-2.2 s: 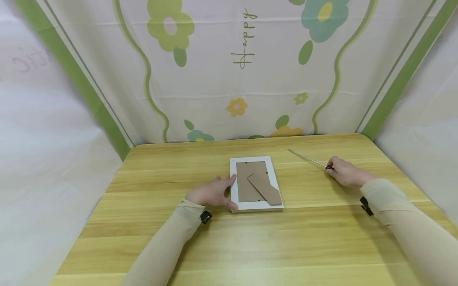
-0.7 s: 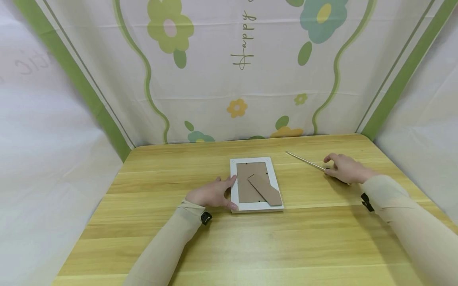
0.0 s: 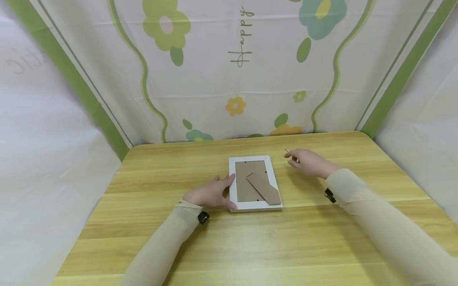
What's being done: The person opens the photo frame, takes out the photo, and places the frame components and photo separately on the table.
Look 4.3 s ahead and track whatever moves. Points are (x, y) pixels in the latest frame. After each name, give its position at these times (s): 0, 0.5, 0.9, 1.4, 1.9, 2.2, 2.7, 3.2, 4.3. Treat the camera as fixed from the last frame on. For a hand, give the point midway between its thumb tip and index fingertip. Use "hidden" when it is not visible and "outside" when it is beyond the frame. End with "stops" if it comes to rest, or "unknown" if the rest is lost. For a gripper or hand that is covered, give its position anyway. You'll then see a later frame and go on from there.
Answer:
white photo frame with brown backing: (254, 183) (254, 183) (254, 183) (253, 182) (252, 176) (254, 168) (257, 175) (261, 184) (262, 182)
left hand: (236, 192) (233, 192) (235, 199) (236, 210) (229, 195) (225, 173) (223, 167) (231, 173) (234, 168)
right hand: (289, 160) (273, 154) (265, 157) (264, 160) (274, 160) (283, 157) (287, 170) (291, 185) (290, 183)

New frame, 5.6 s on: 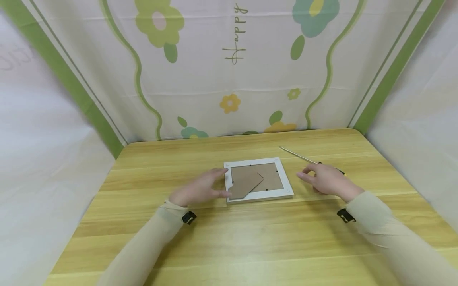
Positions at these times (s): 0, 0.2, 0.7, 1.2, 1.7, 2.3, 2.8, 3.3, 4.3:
screwdriver with black and yellow handle: (312, 162) (312, 162) (312, 162) (312, 162) (313, 164) (315, 163) (310, 159) (286, 181) (276, 177)
left hand: (229, 182) (232, 189) stops
right hand: (301, 176) (308, 181) (324, 176) (327, 162) (325, 169) (329, 166) (320, 162) (297, 183) (285, 179)

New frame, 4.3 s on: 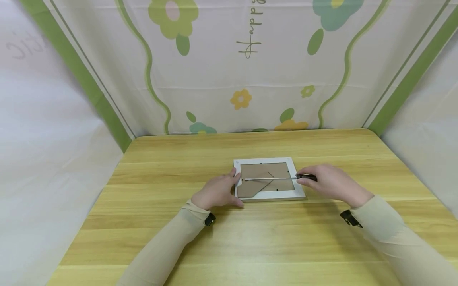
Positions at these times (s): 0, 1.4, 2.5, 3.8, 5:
screwdriver with black and yellow handle: (290, 178) (282, 166) (267, 164) (287, 173) (286, 180)
right hand: (298, 180) (294, 170) (282, 161) (295, 177) (293, 183)

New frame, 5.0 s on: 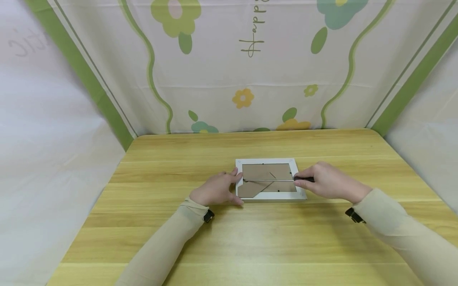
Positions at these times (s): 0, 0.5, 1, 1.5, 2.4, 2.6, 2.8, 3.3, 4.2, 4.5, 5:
screwdriver with black and yellow handle: (288, 180) (284, 175) (275, 168) (267, 164) (251, 164) (249, 165) (248, 165) (243, 168) (240, 169) (247, 164) (265, 158)
right hand: (296, 183) (295, 181) (289, 170) (280, 164) (258, 154) (255, 155) (254, 154) (245, 153) (239, 155) (250, 154) (278, 157)

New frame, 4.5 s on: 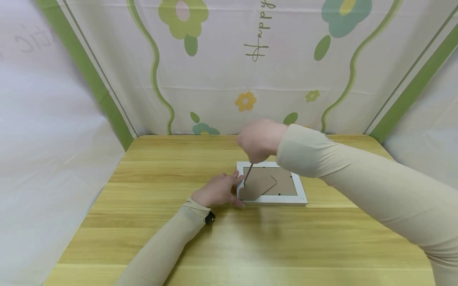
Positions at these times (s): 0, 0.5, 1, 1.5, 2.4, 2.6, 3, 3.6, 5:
screwdriver with black and yellow handle: (251, 167) (269, 161) (267, 165) (261, 166) (247, 171) (247, 172) (246, 173) (251, 169) (324, 149)
right hand: (255, 156) (282, 160) (280, 165) (269, 162) (247, 160) (244, 158) (243, 160) (252, 161) (334, 154)

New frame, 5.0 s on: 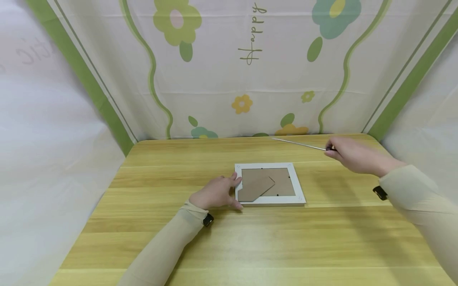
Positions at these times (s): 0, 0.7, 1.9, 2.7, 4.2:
screwdriver with black and yellow handle: (318, 149) (335, 162) (344, 167) stops
right hand: (329, 153) (343, 166) (352, 172) (336, 155) (293, 178)

